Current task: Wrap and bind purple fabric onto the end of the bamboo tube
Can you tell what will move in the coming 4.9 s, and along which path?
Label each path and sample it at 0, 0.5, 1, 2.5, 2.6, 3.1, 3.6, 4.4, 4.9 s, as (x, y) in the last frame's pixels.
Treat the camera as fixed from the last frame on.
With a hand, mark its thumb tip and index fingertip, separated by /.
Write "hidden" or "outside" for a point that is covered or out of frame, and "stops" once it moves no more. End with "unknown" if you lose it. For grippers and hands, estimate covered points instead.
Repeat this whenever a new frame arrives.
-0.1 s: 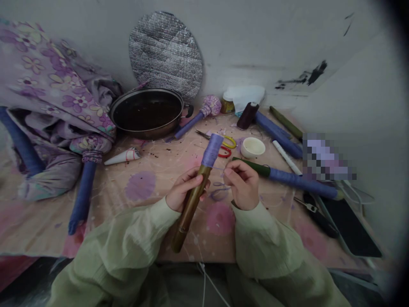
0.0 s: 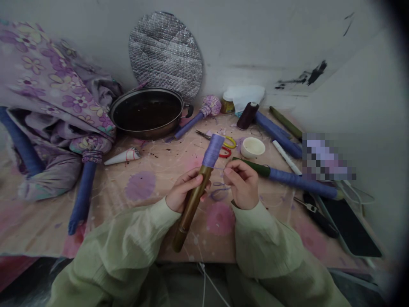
left hand: (206, 178)/(211, 172) (205, 175)/(212, 172) (209, 184)/(213, 173) (208, 184)/(212, 175) (210, 187)/(212, 176) (205, 178)/(216, 176) (205, 180)/(212, 175) (208, 184)/(211, 175) (204, 175)/(213, 174)

